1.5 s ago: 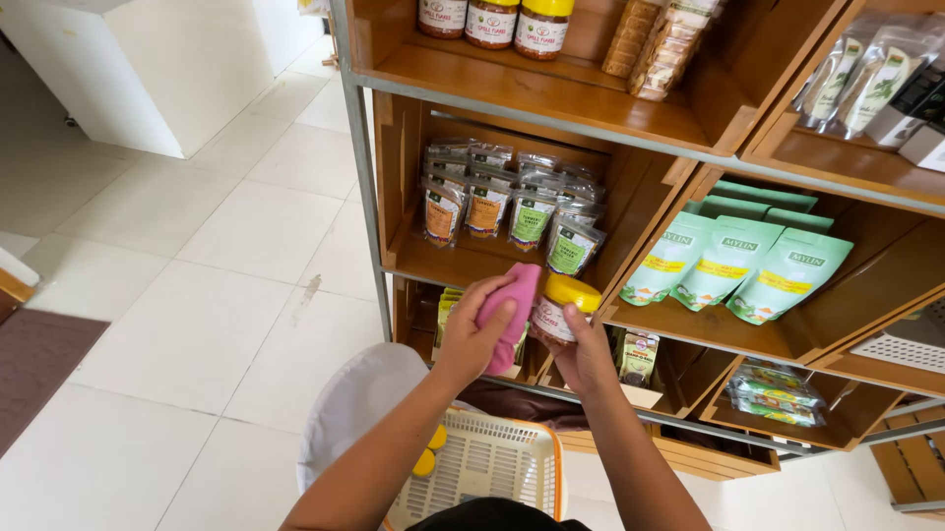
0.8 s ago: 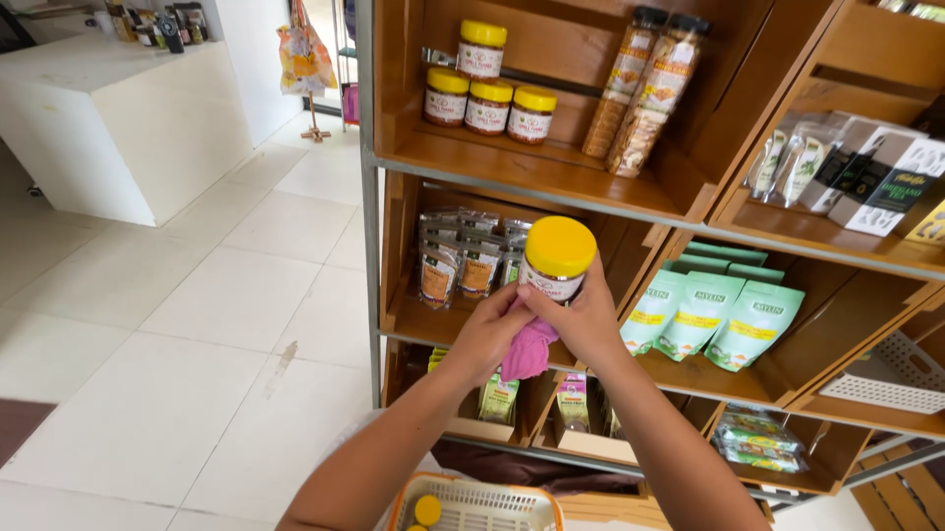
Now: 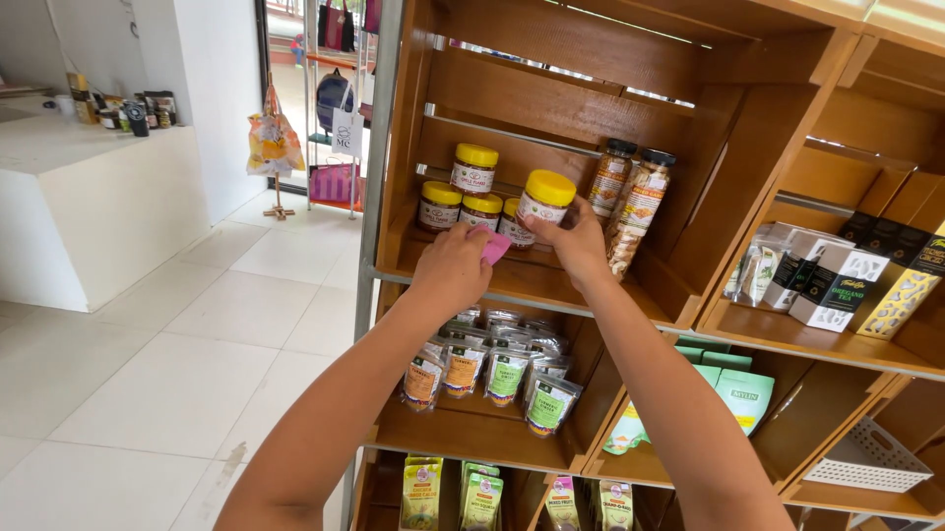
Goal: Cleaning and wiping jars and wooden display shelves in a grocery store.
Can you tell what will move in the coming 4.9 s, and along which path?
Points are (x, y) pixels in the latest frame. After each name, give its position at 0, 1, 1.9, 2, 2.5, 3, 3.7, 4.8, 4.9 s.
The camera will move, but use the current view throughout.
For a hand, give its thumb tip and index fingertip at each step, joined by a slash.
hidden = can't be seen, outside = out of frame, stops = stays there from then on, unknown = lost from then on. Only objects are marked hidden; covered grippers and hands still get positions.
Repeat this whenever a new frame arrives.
pink cloth: (492, 246) (490, 242) (508, 236) (509, 247) (517, 373) outside outside outside outside
yellow-lidded chili flakes jar: (543, 204) (510, 173) (526, 163) stops
left hand: (482, 263)/(485, 240) (489, 247)/(487, 201) (508, 251)/(509, 197) (510, 263)/(509, 214) (522, 381)/(499, 335) outside/(579, 529) outside outside outside
right hand: (530, 219)/(557, 194) (502, 196)/(531, 169) (518, 204)/(560, 187) (524, 212)/(566, 192) (556, 377)/(561, 342) outside outside outside outside

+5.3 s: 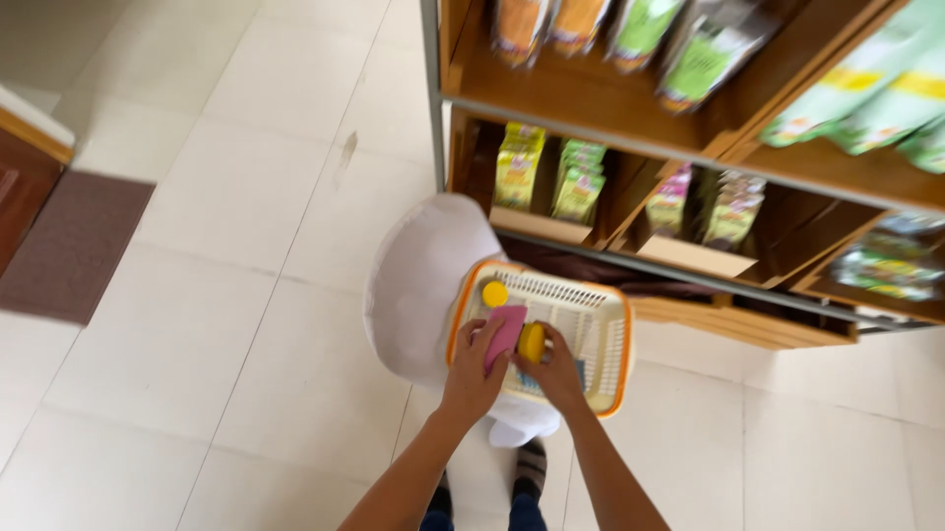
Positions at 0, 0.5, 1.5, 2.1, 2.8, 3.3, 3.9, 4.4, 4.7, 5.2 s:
pink cloth: (503, 332) (559, 347) outside (934, 353) outside outside outside (639, 130) (542, 273) (479, 329)
yellow-lidded chili flakes jar: (532, 344) (650, 388) outside outside outside outside outside stops
left hand: (505, 355)/(499, 317) (560, 339)/(566, 310) outside outside/(920, 288) outside outside outside (645, 161)/(628, 88) (546, 288)/(530, 249) (481, 341)/(470, 311)
right hand: (511, 356)/(537, 324) (633, 383)/(669, 315) (873, 459)/(866, 354) outside/(944, 259) outside outside outside (666, 127)/(653, 98) (600, 254)/(591, 244) (511, 345)/(514, 328)

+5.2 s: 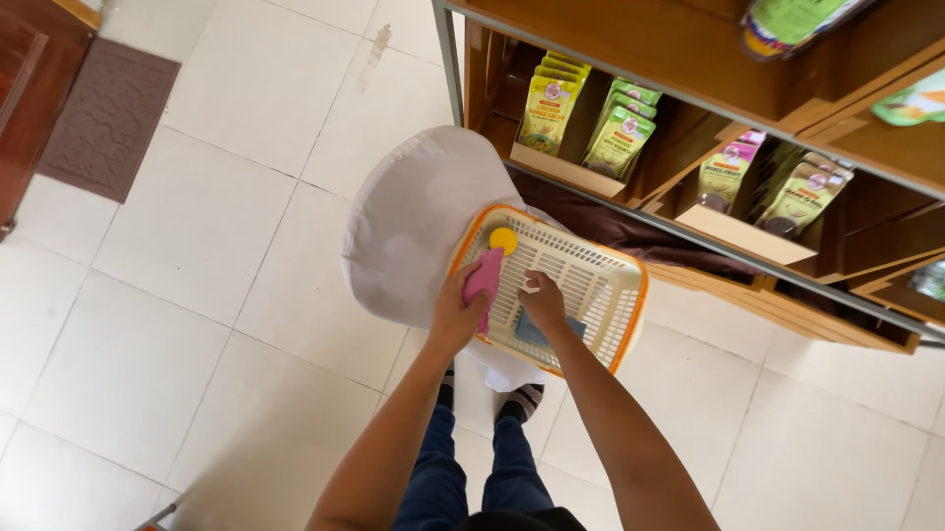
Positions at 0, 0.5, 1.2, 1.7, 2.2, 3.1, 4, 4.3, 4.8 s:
pink cloth: (483, 282) (466, 270) (485, 255) (530, 302) (581, 327) (767, 334) hidden hidden hidden
yellow-lidded chili flakes jar: (502, 240) (502, 240) (514, 259) (581, 279) (700, 322) outside hidden hidden hidden
left hand: (482, 294)/(476, 261) (464, 280)/(461, 252) (477, 277)/(477, 245) (529, 290)/(544, 265) (577, 335)/(590, 274) (729, 356)/(832, 262) unknown
right hand: (518, 292)/(525, 274) (492, 257)/(499, 227) (501, 269)/(520, 243) (568, 295)/(608, 253) (680, 347)/(761, 286) outside unknown

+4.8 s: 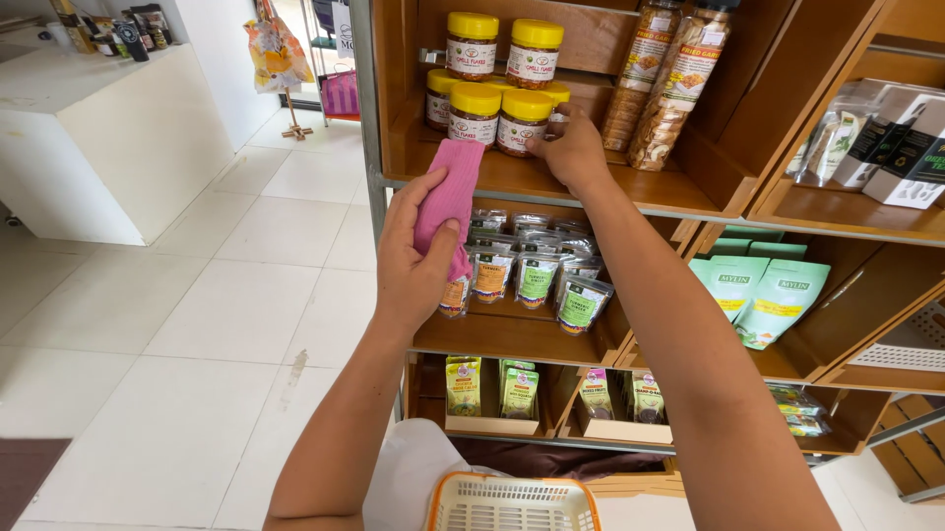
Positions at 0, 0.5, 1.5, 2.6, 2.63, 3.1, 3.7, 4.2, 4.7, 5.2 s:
pink cloth: (449, 202) (513, 261) (456, 177) (517, 257) (526, 263) (676, 366) (712, 403) (658, 193) (611, 93) (604, 60)
yellow-lidded chili flakes jar: (523, 122) (539, 132) (527, 116) stops
left hand: (450, 225)/(443, 174) (511, 281)/(507, 232) (460, 199)/(437, 149) (521, 272)/(501, 223) (531, 279)/(511, 231) (682, 391)/(678, 351) (736, 437)/(725, 380) (663, 206)/(653, 139) (626, 105)/(616, 68) (649, 86)/(620, 59)
right hand: (525, 145)/(555, 104) (565, 194)/(573, 155) (476, 119)/(487, 88) (573, 227)/(584, 172) (579, 242)/(591, 186) (681, 371)/(661, 342) (720, 401)/(704, 381) (722, 200)/(720, 166) (647, 123)/(692, 87) (644, 129)/(675, 110)

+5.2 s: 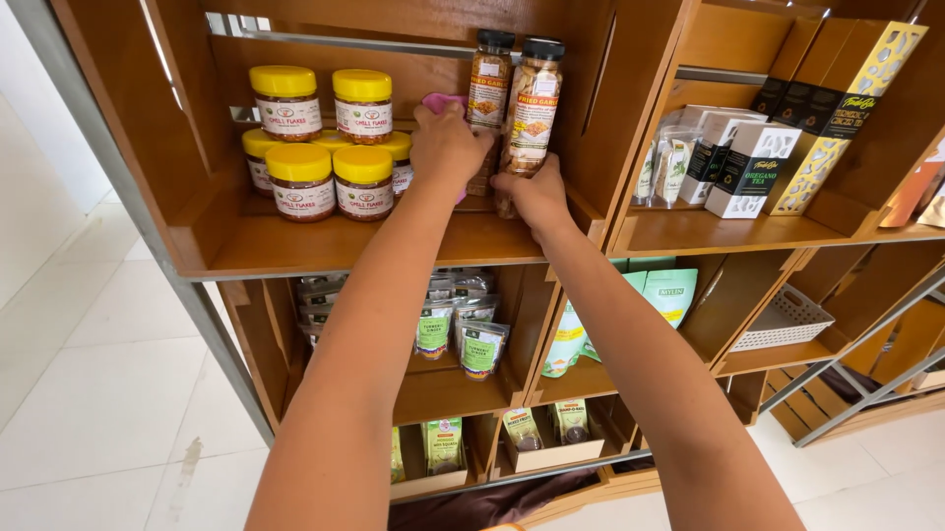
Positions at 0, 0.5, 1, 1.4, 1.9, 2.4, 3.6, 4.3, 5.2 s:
pink cloth: (442, 112) (446, 106) (469, 225) (448, 524) outside outside outside outside (401, 370)
tall black-capped fried garlic bottle: (486, 111) (484, 102) (506, 210) (484, 506) outside outside outside stops
tall black-capped fried garlic bottle: (529, 125) (536, 119) (605, 232) (554, 478) outside outside outside outside outside
left hand: (491, 136)/(459, 109) (502, 135)/(460, 107) (532, 227)/(478, 162) outside/(458, 502) outside outside outside outside (413, 372)/(378, 299)
right hand: (496, 179)/(524, 155) (502, 173)/(531, 150) (546, 260)/(575, 206) outside/(534, 477) outside outside outside (480, 528)/(474, 513) (503, 186)/(532, 150)

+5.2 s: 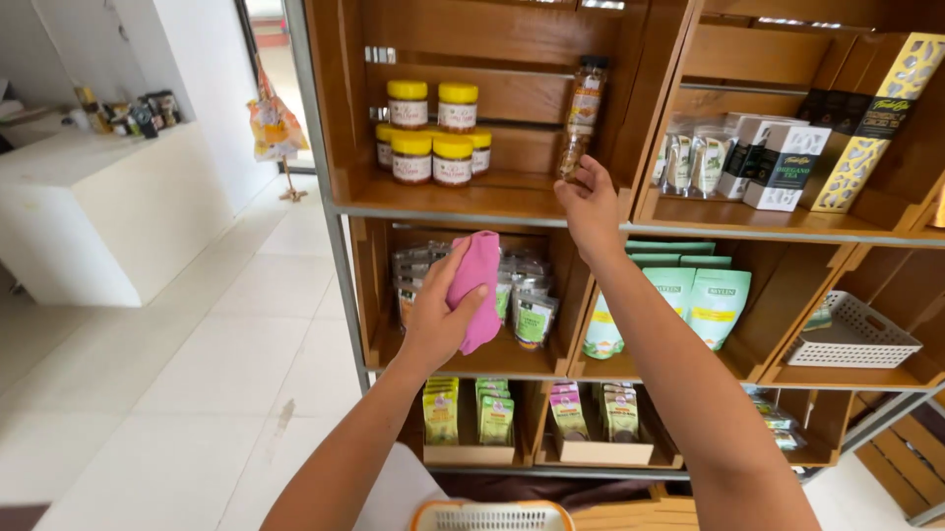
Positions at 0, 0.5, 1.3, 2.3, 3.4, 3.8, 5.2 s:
pink cloth: (475, 289) (466, 194) (441, 236) (527, 491) outside outside outside
tall black-capped fried garlic bottle: (580, 118) (580, 118) (549, 116) (565, 491) outside outside outside
blue-gray cloth: outside outside outside outside outside outside (619, 452)
left hand: (483, 290)/(465, 240) (471, 198)/(464, 160) (448, 246)/(438, 199) (540, 514)/(543, 484) outside outside (626, 483)/(599, 433)
right hand: (559, 183)/(584, 159) (535, 163)/(550, 122) (527, 146)/(537, 97) (548, 516)/(561, 485) outside outside (619, 441)/(620, 424)

